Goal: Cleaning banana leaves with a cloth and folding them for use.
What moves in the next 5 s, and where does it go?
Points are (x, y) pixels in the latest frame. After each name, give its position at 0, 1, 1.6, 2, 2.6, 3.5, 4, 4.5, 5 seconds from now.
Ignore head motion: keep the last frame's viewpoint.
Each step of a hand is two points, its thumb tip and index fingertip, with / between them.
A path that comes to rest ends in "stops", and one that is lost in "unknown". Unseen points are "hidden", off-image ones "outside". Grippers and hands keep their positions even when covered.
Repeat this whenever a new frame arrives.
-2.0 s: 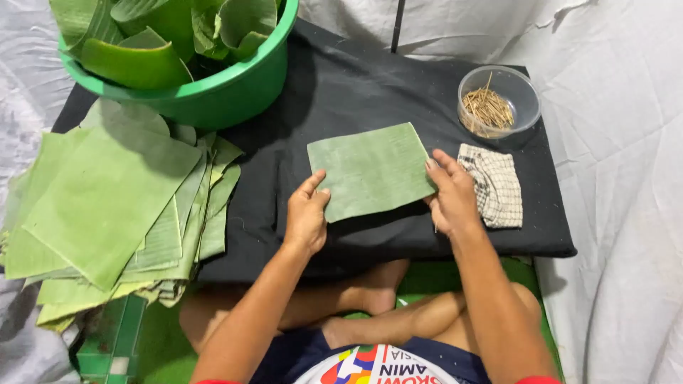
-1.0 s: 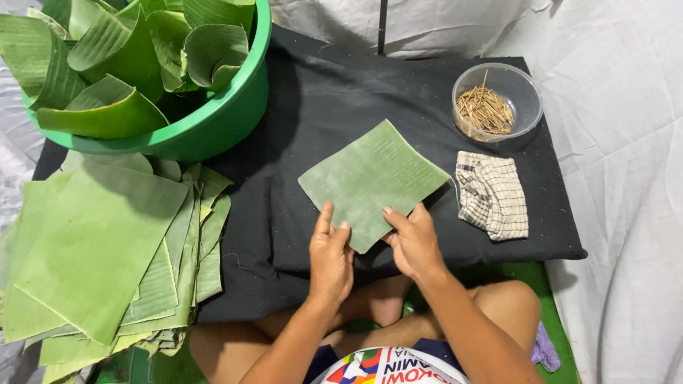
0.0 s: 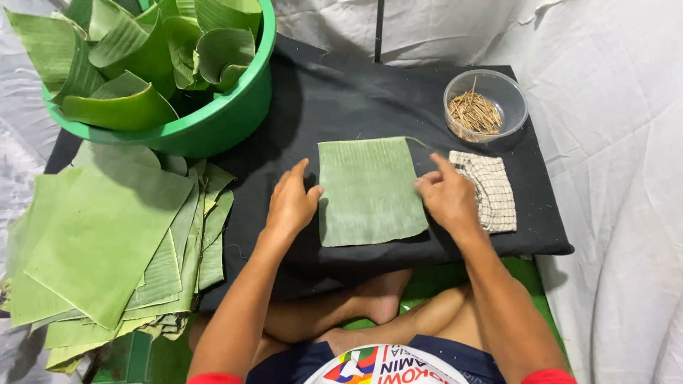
square-cut banana leaf piece: (369, 191) (367, 184) (394, 187) (374, 192) (382, 192) (383, 180) (383, 180) (383, 180) (387, 174)
white checkered cloth: (486, 192) (506, 176) (359, 178) (405, 157) (409, 157) (412, 170) (373, 188) (427, 181) (476, 150)
left hand: (320, 191)/(304, 163) (322, 158)/(320, 157) (337, 195)/(333, 184) (332, 200)/(331, 187) (337, 205)/(344, 202) (339, 215)/(350, 202) (345, 222)/(356, 206) (341, 220)/(353, 204) (330, 191)/(341, 185)
right hand: (420, 186)/(432, 159) (497, 182)/(497, 170) (342, 186)/(340, 167) (391, 161)/(394, 145) (395, 160)/(397, 143) (395, 174)/(399, 156) (360, 196)/(359, 181) (409, 187)/(411, 170) (490, 155)/(491, 132)

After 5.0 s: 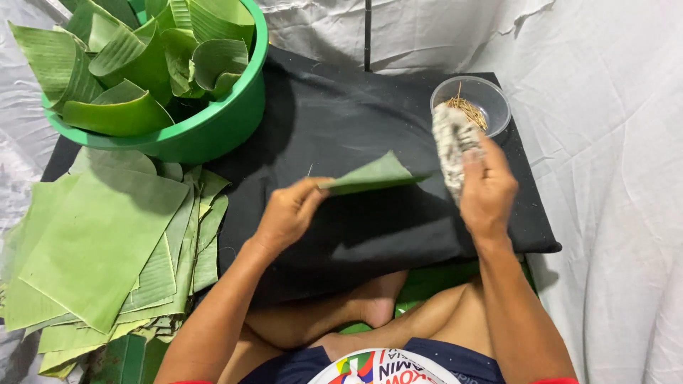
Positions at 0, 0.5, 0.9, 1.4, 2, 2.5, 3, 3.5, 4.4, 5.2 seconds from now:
square-cut banana leaf piece: (376, 176) (388, 189) stops
white checkered cloth: (456, 149) (366, 197) (382, 193) (414, 188) (408, 173) (353, 178) (393, 163) (397, 162) (414, 181) (415, 193)
left hand: (322, 193)/(332, 187) (334, 176)/(333, 170) (330, 189)/(319, 153) (336, 196)/(330, 182) (341, 223)/(329, 180) (341, 227)/(323, 180) (346, 230)/(330, 172) (346, 230)/(330, 168) stops
right hand: (470, 154)/(470, 133) (355, 200)/(354, 181) (364, 202)/(367, 180) (394, 191)/(399, 171) (390, 178)/(394, 157) (337, 186)/(334, 168) (375, 167)/(376, 147) (383, 164)/(381, 145) (395, 185)/(398, 165) (397, 197)/(399, 177)

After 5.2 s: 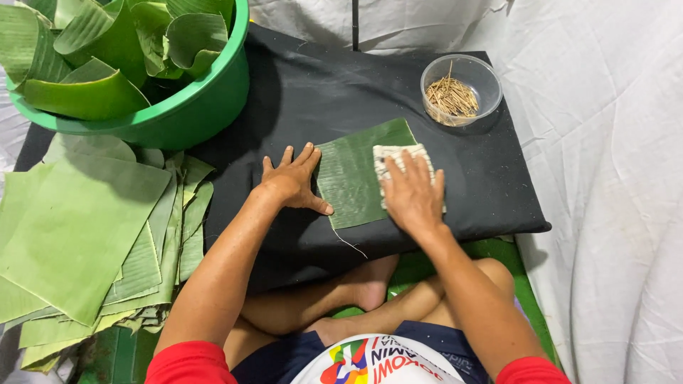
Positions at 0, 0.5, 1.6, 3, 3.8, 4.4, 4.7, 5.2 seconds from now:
white checkered cloth: (406, 177) (379, 191) (391, 205) (368, 189) (365, 182) (387, 172) (363, 176) (391, 163)
right hand: (387, 182)/(389, 162) (359, 197)/(359, 178) (375, 214)/(373, 195) (347, 197)/(351, 173) (343, 187)/(347, 163) (366, 175)/(372, 154) (343, 181)/(346, 158) (371, 164)/(378, 145)

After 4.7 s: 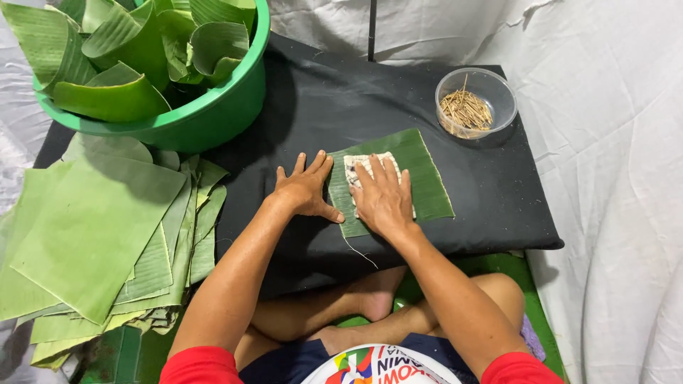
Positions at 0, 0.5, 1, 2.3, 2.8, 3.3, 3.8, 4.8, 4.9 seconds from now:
square-cut banana leaf piece: (388, 182) (388, 182) (388, 182) (388, 182) (388, 182) (391, 188) (369, 157) (358, 179) (358, 182)
white checkered cloth: (376, 185) (403, 172) (405, 158) (421, 162) (461, 191) (478, 199) stops
left hand: (344, 223)/(328, 160) (345, 223)/(328, 160) (345, 223)/(328, 161) (346, 224)/(329, 162) (344, 223)/(330, 160) (340, 192)/(334, 144) (303, 121)/(314, 117) (312, 178)/(279, 149) (309, 180)/(286, 147)
right hand: (355, 189)/(359, 167) (382, 173)/(390, 154) (386, 159)/(392, 139) (400, 163)/(405, 143) (439, 192)/(443, 169) (411, 173)/(410, 145) (431, 122)/(413, 114) (369, 225)/(355, 219) (353, 241)/(348, 226)

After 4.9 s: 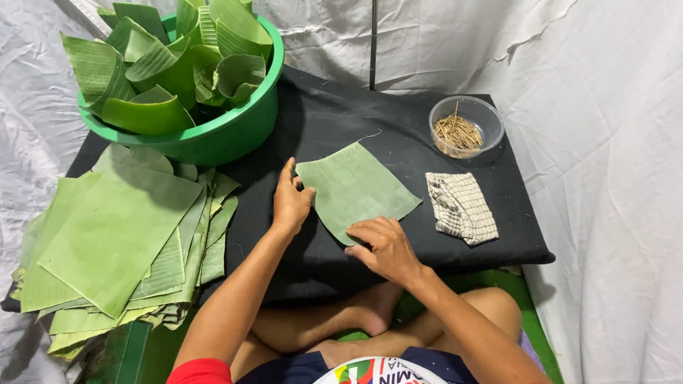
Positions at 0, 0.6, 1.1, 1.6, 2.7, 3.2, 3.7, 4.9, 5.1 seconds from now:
square-cut banana leaf piece: (355, 191) (347, 205) (350, 207) (366, 204) stops
white checkered cloth: (462, 207) (460, 204) (457, 197) (365, 221) (369, 201) (385, 193) (391, 178) (371, 171) (349, 182)
left hand: (311, 192)/(292, 161) (316, 179)/(320, 143) (327, 199)/(318, 175) (336, 243)/(322, 204) (339, 242)/(318, 202) stops
right hand: (351, 246)/(346, 232) (429, 211)/(443, 185) (455, 198)/(455, 190) (357, 232)/(352, 220) (352, 214)/(350, 194) (369, 198)/(368, 182) (374, 182)/(373, 167) (356, 176)/(355, 161) (335, 192)/(329, 176)

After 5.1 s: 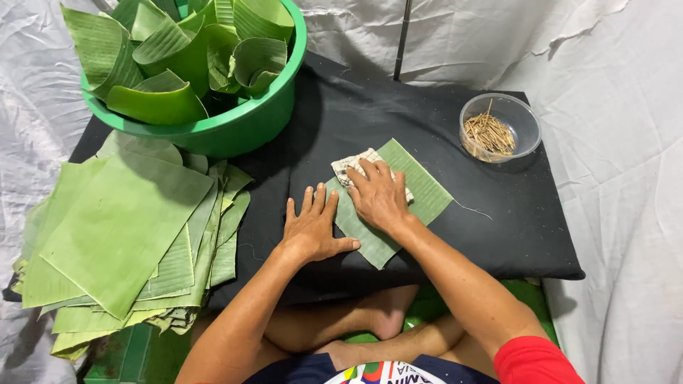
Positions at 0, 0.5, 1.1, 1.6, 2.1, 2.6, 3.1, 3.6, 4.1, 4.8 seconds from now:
square-cut banana leaf piece: (386, 202) (386, 202) (386, 202) (386, 202) (386, 202) (386, 202) (391, 214) (392, 219) (385, 226) (385, 191)
white checkered cloth: (367, 178) (390, 156) (384, 191) (398, 196) (439, 198) (506, 213) stops
left hand: (357, 243)/(333, 195) (359, 243)/(333, 195) (357, 242)/(332, 195) (357, 241)/(332, 193) (358, 240)/(333, 191) (351, 220)/(335, 175) (365, 207)/(347, 178) (375, 215)/(362, 167) (390, 178)/(388, 163) (341, 163)/(320, 152)
right hand: (352, 189)/(347, 171) (376, 159)/(375, 144) (372, 204)/(367, 187) (383, 208)/(379, 188) (426, 206)/(421, 187) (441, 193)/(444, 175) (434, 186)/(428, 180) (426, 191)/(425, 183) (419, 184)/(415, 175) (436, 188)/(441, 163)

